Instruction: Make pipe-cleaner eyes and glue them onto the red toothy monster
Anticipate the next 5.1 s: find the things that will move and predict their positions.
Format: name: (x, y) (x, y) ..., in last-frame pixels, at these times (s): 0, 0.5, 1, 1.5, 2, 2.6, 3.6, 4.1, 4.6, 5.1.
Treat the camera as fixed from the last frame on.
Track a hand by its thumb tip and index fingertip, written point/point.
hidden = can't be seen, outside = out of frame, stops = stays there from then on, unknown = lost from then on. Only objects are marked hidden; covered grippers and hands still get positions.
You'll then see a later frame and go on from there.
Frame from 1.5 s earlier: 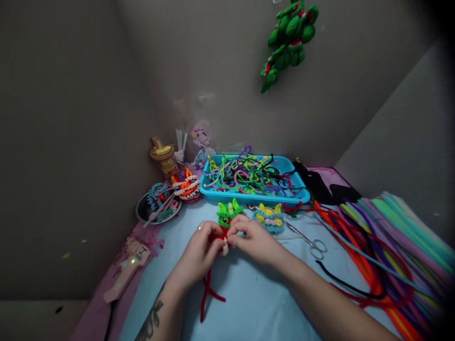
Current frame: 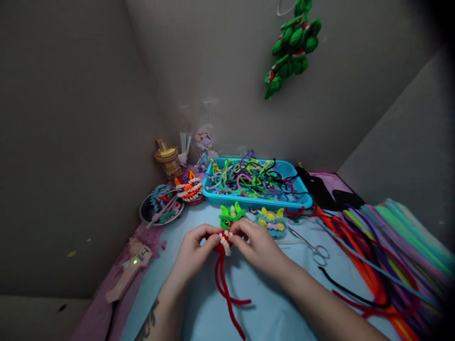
red toothy pipe-cleaner monster: (223, 242) (223, 243) (222, 252) (224, 223) (223, 221) (223, 225) (222, 226) (219, 232) (222, 232) (225, 233)
left hand: (220, 235)/(223, 236) (222, 235)/(225, 237) (225, 240)/(221, 234) (203, 217)/(214, 210) (212, 224)/(212, 211) (228, 234)/(214, 217) (215, 229)/(212, 221) (218, 228)/(215, 226) (213, 225)/(214, 220) (219, 228)/(217, 217)
right hand: (231, 235)/(232, 240) (232, 235)/(231, 239) (228, 243)/(229, 240) (238, 221)/(235, 216) (237, 220)/(234, 214) (238, 230)/(227, 223) (234, 235)/(227, 235) (230, 243)/(214, 233) (232, 241)/(217, 226) (235, 241)/(219, 226)

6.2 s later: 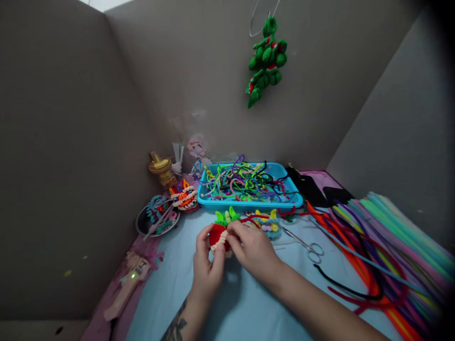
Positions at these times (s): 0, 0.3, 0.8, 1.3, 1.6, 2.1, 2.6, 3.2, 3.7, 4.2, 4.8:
red toothy pipe-cleaner monster: (220, 240) (221, 242) (220, 246) (220, 247) (220, 247) (217, 246) (218, 244) (217, 242) (213, 239) (218, 244) (211, 235)
left hand: (219, 243)/(212, 227) (221, 247)/(217, 232) (208, 242)/(211, 229) (214, 252)/(220, 238) (218, 247)/(213, 230) (212, 235)/(208, 227) (209, 233)/(209, 225) (204, 234)/(205, 223) (197, 229)/(199, 223) (203, 232)/(207, 227) (217, 238)/(199, 220)
right hand: (231, 236)/(227, 237) (231, 237)/(222, 244) (227, 239)/(220, 242) (227, 239)/(222, 243) (225, 241)/(219, 246) (230, 239)/(220, 242) (233, 235)/(219, 234) (224, 234)/(227, 234) (228, 232)/(227, 225) (227, 232)/(228, 231) (224, 236)/(221, 236)

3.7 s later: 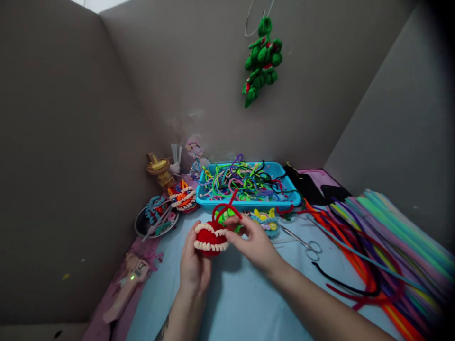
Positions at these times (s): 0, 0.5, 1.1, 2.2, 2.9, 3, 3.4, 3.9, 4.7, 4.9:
left hand: (195, 229)/(198, 223) (201, 232)/(205, 227) (216, 237)/(197, 220) (213, 232)/(198, 224) (213, 232)/(200, 225) (214, 232)/(200, 226) (209, 230)/(203, 224) (205, 229)/(201, 225) (210, 232)/(202, 226) (211, 231)/(202, 225)
right hand: (227, 231)/(225, 225) (225, 232)/(226, 231) (223, 236)/(219, 236) (224, 239)/(217, 236) (227, 235)/(218, 235) (228, 235)/(219, 236) (224, 238)/(217, 237) (222, 242)/(217, 237) (224, 236)/(220, 235) (225, 235)/(221, 235)

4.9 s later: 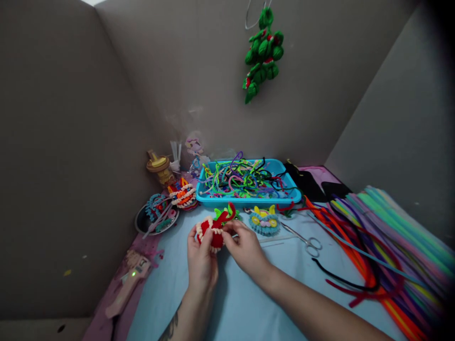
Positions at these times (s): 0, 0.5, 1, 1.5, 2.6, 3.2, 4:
red toothy pipe-cleaner monster: (210, 236) (210, 235) (209, 236) (211, 236) (209, 226) (214, 226) (215, 227)
left hand: (211, 228)/(202, 223) (217, 230)/(203, 223) (215, 230)/(199, 224) (216, 230)/(203, 224) (205, 230)/(197, 225) (221, 235)/(213, 224) (223, 235)/(214, 226)

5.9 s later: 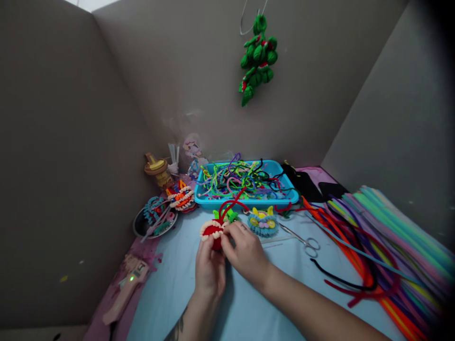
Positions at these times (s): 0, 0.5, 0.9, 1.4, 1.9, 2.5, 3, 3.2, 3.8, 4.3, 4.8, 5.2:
red toothy pipe-cleaner monster: (213, 234) (213, 234) (212, 232) (212, 233) (212, 232) (209, 226) (212, 227) (211, 226) (209, 228) (211, 229) stops
left hand: (213, 236)/(214, 232) (214, 236)/(215, 230) (203, 233)/(207, 224) (206, 234)/(208, 223) (203, 235)/(207, 225) (208, 232)/(202, 219) (212, 232)/(207, 220) (212, 233)/(208, 220) (205, 229)/(201, 219) (211, 233)/(209, 225) (220, 236)/(207, 230) (222, 238)/(212, 224)
right hand: (226, 234)/(222, 237) (225, 235)/(222, 236) (224, 237)/(221, 229) (224, 235)/(222, 238) (225, 234)/(223, 239) (234, 227)/(229, 227) (227, 231)/(223, 232) (228, 231)/(224, 232) (229, 235)/(224, 234) (227, 234)/(223, 237) (227, 229)/(221, 228) (228, 230)/(222, 230)

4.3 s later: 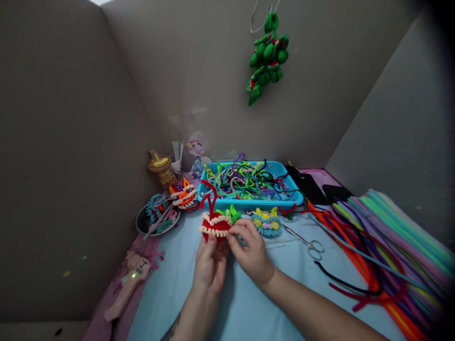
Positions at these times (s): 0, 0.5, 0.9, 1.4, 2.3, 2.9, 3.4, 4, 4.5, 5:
left hand: (215, 232)/(213, 223) (224, 236)/(211, 229) (227, 238)/(216, 223) (228, 241)/(224, 228) (227, 240)/(224, 229) (229, 241)/(225, 231) (225, 238)/(218, 226) (220, 234)/(214, 219) (226, 236)/(220, 224) (227, 238)/(220, 227)
right hand: (232, 234)/(227, 236) (232, 229)/(226, 227) (233, 229)/(227, 229) (234, 229)/(228, 228) (235, 232)/(230, 228) (236, 231)/(229, 229) (234, 233)/(225, 227) (234, 227)/(228, 225) (234, 226)/(229, 224) (235, 225)/(226, 219)

